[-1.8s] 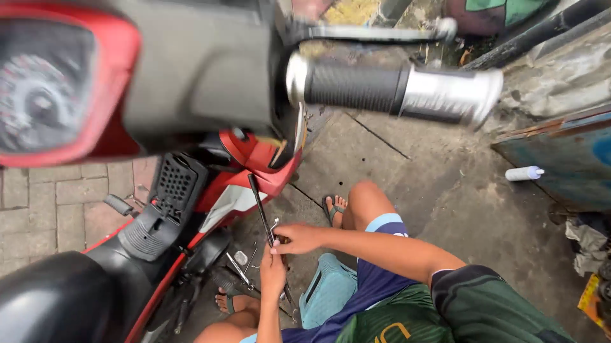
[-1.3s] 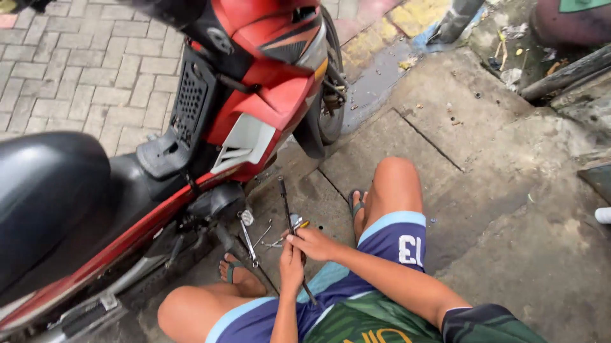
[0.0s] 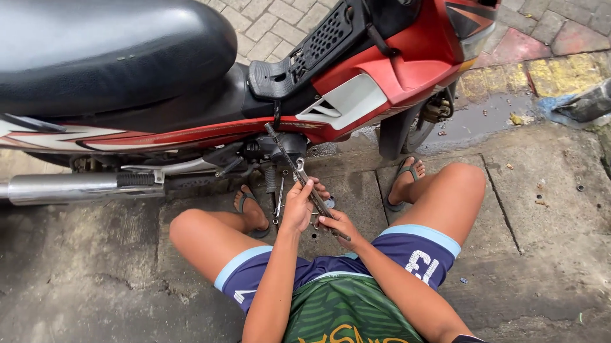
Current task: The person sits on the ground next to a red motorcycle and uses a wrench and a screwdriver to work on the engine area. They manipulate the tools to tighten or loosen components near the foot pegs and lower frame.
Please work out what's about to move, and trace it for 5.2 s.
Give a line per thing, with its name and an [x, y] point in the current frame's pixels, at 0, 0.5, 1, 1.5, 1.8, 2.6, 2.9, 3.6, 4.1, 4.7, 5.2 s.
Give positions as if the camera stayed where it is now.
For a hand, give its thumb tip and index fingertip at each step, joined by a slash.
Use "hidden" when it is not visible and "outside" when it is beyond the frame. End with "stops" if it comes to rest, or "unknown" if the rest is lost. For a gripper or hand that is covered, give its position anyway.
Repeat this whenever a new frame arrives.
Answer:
black T-handle socket wrench: [297, 174] [293, 195] [304, 196] [301, 192] [297, 194] [304, 198] [307, 198] [307, 199] [305, 200] [304, 202] [301, 203]
silver offset ring wrench: [309, 189] [303, 207] [310, 206] [312, 205] [327, 193] [340, 193] [336, 193] [336, 196] [331, 204] [350, 214] [352, 223]
left hand: [309, 181]/[315, 181] [304, 201]/[308, 201] [312, 205]/[315, 194] [307, 199]/[313, 191] [303, 198]/[310, 193] [309, 201]/[313, 201] [310, 201]/[315, 202] [309, 201]/[313, 201] stops
right hand: [318, 217]/[319, 223] [311, 226]/[318, 236] [313, 227]/[322, 235] [317, 222]/[322, 228] [333, 204]/[327, 204] [345, 196]/[339, 198] [341, 198]/[334, 201] [340, 206]/[333, 210] [335, 213]/[330, 219] [351, 217]/[347, 224] [356, 228]/[352, 237]

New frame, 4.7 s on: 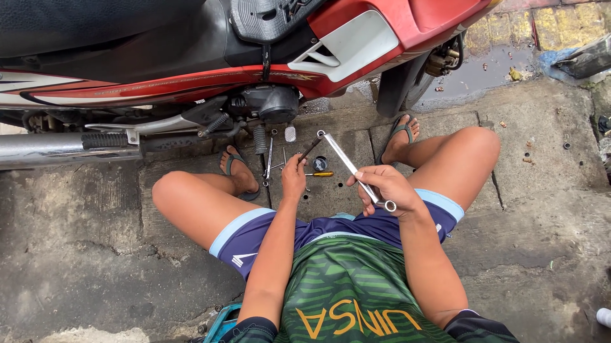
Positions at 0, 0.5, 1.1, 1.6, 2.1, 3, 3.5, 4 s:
black T-handle socket wrench: [300, 160] [297, 161] [298, 157] [300, 157] [299, 156] [313, 163] stops
silver offset ring wrench: [355, 171] [357, 181] [354, 159] [343, 158] [346, 154] [353, 176] [353, 190] [358, 196]
left hand: [301, 160]/[306, 160] [301, 158]/[306, 158] [305, 160]/[312, 158] [310, 167]/[313, 156] stops
right hand: [356, 175]/[352, 183] [361, 187]/[356, 196] [348, 171]/[347, 165] [341, 169]/[337, 162] [338, 165]/[337, 160] [335, 157]/[334, 161] [338, 172]/[335, 176] [341, 183]/[339, 188]

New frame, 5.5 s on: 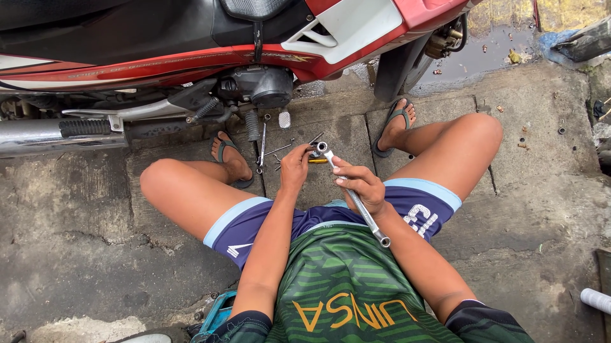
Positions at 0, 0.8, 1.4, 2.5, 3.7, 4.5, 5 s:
black T-handle socket wrench: [305, 154] [306, 153] [295, 144] [296, 144] [306, 149] [302, 150] [297, 150]
silver offset ring wrench: [352, 192] [351, 191] [379, 146] [342, 146] [343, 143] [355, 135] [363, 134]
left hand: [310, 152]/[311, 147] [308, 150]/[309, 146] [302, 149]/[303, 142] [303, 151]/[304, 142] [306, 155]/[308, 148] [300, 158]/[301, 152] [293, 158]/[295, 153]
right hand: [334, 179]/[334, 183] [333, 178]/[333, 181] [361, 135]/[357, 135] [342, 149]/[339, 144] [341, 145]/[337, 138] [352, 136]/[350, 125] [363, 134]/[353, 124]

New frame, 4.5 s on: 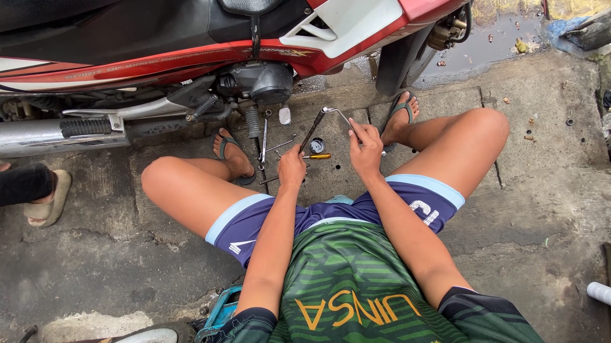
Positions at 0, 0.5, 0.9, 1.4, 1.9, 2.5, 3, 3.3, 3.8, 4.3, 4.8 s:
left hand: [300, 154]/[302, 148] [293, 154]/[295, 149] [289, 154]/[292, 151] [291, 153]/[294, 151] [302, 148]/[303, 145] [304, 147]/[305, 143] [303, 147]/[305, 142] [306, 147]/[307, 142] [307, 147]/[309, 141] [310, 150]/[311, 138] [304, 147]/[306, 137]
right hand: [352, 131]/[350, 120] [363, 129]/[353, 119] [363, 131]/[351, 121] [361, 131]/[350, 122] [354, 131]/[353, 122] [354, 134]/[352, 125] [352, 135]/[349, 127] [352, 135]/[350, 127] [349, 137]/[347, 129] [346, 139]/[344, 131] [345, 140]/[342, 132]

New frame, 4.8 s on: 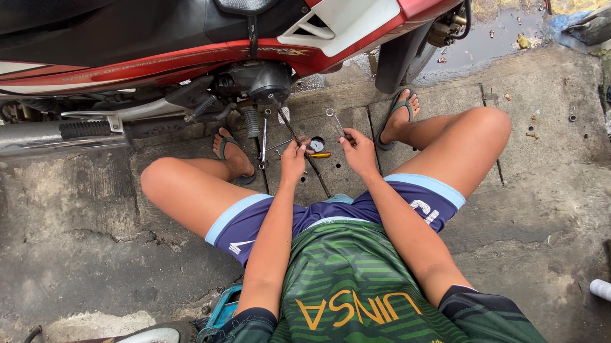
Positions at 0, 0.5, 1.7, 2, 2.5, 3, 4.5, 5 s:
silver offset ring wrench: [343, 134] [342, 135] [325, 157] [324, 159] [322, 161] [321, 161] stops
left hand: [302, 147]/[304, 137] [300, 145]/[301, 137] [317, 151]/[319, 145] [317, 152]/[318, 149] stops
right hand: [343, 139]/[340, 131] [343, 141]/[339, 133] [328, 157]/[323, 144] [327, 159]/[322, 145] [324, 161]/[320, 148] [323, 162]/[319, 148] [320, 166]/[319, 150] [318, 175]/[320, 173]

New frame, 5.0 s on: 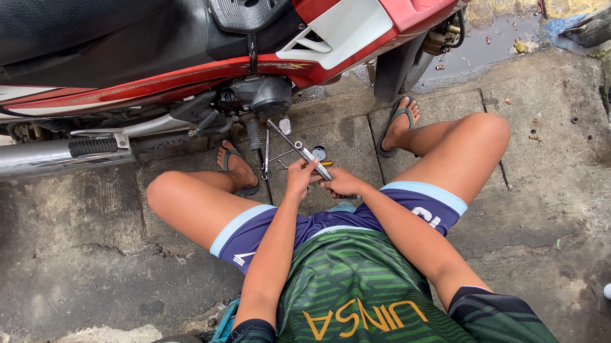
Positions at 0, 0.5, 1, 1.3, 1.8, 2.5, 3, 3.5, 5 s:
black T-handle socket wrench: [305, 156] [304, 154] [303, 156] [304, 155] [351, 140] [341, 136] [339, 143] [332, 128] [336, 135]
silver offset ring wrench: [319, 168] [320, 164] [320, 164] [321, 163] [358, 147] [346, 141] [340, 144] [335, 131] [341, 139]
left hand: [318, 158]/[317, 162] [314, 155]/[315, 159] [298, 149]/[298, 152] [298, 149]/[300, 153] [300, 146]/[302, 145] [298, 140]/[300, 137] [300, 150]/[301, 148] [291, 144]/[300, 157] [270, 152]/[280, 152]
right hand: [320, 185]/[322, 183] [322, 177]/[323, 177] [328, 176]/[326, 176] [330, 174]/[329, 176] [364, 159]/[363, 160] [355, 152]/[355, 153] [352, 158]/[355, 153] [338, 138]/[340, 138] [320, 185]/[323, 173]

